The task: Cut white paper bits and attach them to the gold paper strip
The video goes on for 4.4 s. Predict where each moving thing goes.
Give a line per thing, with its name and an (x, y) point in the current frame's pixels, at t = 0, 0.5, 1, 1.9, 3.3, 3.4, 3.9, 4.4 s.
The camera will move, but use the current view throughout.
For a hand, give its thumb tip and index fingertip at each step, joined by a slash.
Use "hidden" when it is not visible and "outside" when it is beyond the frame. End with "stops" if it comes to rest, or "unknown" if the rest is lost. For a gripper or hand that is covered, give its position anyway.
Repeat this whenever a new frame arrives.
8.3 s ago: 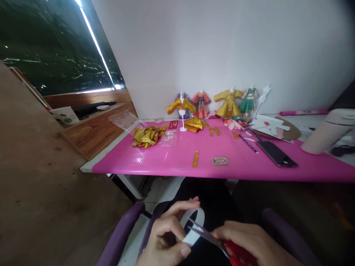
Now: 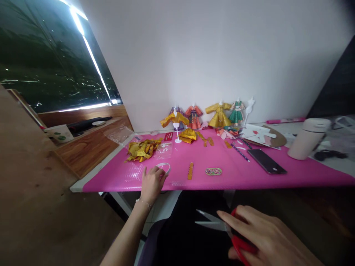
red-handled scissors: (229, 228) (235, 230) (237, 248) (237, 247) (237, 248) (237, 248) (237, 248) (235, 251)
small white paper bit: (201, 212) (205, 214) (203, 235) (209, 234) (208, 234) stops
left hand: (168, 174)/(166, 175) (179, 178)/(179, 181) (196, 225)/(197, 228) (198, 234)/(206, 239) (195, 234)/(204, 240) (197, 235)/(204, 240) stops
right hand: (238, 245)/(219, 216) (247, 237)/(225, 218) (246, 255)/(224, 230) (249, 257)/(228, 235) (246, 254)/(225, 233) (247, 253)/(225, 232) (247, 249)/(226, 233) (249, 258)/(225, 235)

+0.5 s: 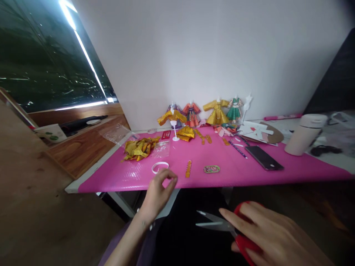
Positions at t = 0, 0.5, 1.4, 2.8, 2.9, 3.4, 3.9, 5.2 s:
red-handled scissors: (232, 229) (234, 247) (234, 246) (234, 247) (234, 247) (234, 247) (232, 249) (227, 222)
small white paper bit: (202, 213) (200, 235) (206, 233) (205, 234) (205, 234) (206, 236) (204, 236) (178, 199)
left hand: (176, 177)/(176, 180) (192, 226)/(194, 228) (195, 234)/(202, 238) (192, 234)/(201, 239) (193, 234)/(201, 240) (194, 235)/(200, 242) (195, 233)/(201, 242) (175, 194)/(181, 201)
right hand: (244, 235)/(223, 216) (243, 253)/(221, 229) (246, 255)/(225, 234) (243, 253)/(222, 232) (244, 252)/(222, 231) (245, 248)/(223, 232) (246, 256)/(222, 233) (236, 228)/(220, 212)

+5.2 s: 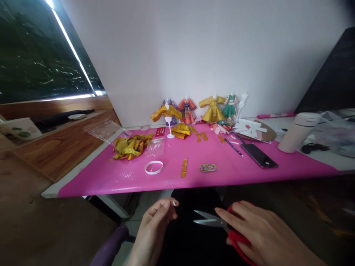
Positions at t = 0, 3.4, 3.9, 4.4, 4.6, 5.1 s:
red-handled scissors: (226, 225) (228, 222) (227, 221) (225, 231) (228, 233) (232, 235)
small white paper bit: (174, 204) hidden hidden hidden hidden (218, 254)
left hand: (170, 199)/(177, 206) (187, 255)/(194, 234) (215, 253)/(213, 261) (226, 264)/(205, 234) outside/(211, 243) (208, 254)/(208, 253)
right hand: (235, 232)/(218, 215) (226, 246)/(216, 230) (224, 258)/(212, 236) (210, 241)/(203, 236) (209, 236)/(202, 235) (220, 260)/(216, 238)

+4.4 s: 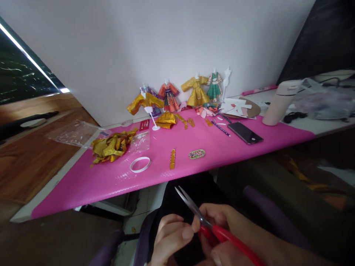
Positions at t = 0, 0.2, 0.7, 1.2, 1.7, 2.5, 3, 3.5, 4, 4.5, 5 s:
red-handled scissors: (211, 228) (213, 229) (218, 230) (218, 230) (218, 228) (219, 215) (216, 213) (224, 156) (215, 148) stops
small white paper bit: hidden hidden (207, 249) (207, 244) (206, 240) (205, 239) (202, 234) (190, 209) (189, 199) (188, 191) (197, 194)
left hand: (213, 263)/(189, 237) outside/(196, 245) (195, 256)/(196, 252) (206, 245)/(203, 252) (208, 241)/(204, 249) (204, 244)/(204, 253) (201, 239)/(200, 249) (187, 212)/(183, 223) unknown
right hand: (197, 238)/(191, 232) (196, 233)/(190, 231) (209, 254)/(204, 233) (213, 241)/(205, 230) (209, 243)/(205, 230) (210, 235)/(201, 214) (204, 233)/(202, 204) (218, 156)/(222, 152) (213, 149)/(216, 147) (200, 161)/(203, 163) (199, 191)/(199, 193)

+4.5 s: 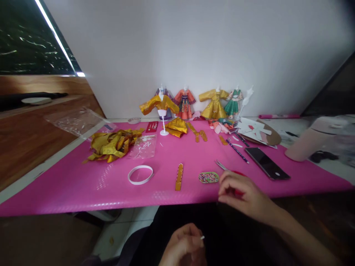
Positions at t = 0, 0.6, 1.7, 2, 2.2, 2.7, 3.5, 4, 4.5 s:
gold paper strip: (179, 177) (179, 177) (179, 177) (179, 177) (179, 177) (178, 178) (188, 203) (183, 204) (186, 209)
small white paper bit: (202, 237) (218, 251) hidden hidden hidden hidden (197, 178) (187, 209) (186, 205)
left hand: (201, 245)/(195, 252) (215, 258)/(213, 263) (178, 163)/(176, 159) unknown
right hand: (219, 193)/(222, 196) (223, 248)/(223, 253) (220, 218)/(218, 220) (216, 208)/(213, 209) (205, 185)/(200, 176) (177, 161)/(178, 156) (201, 204)/(198, 185) (204, 230)/(190, 219) (203, 229)/(190, 213)

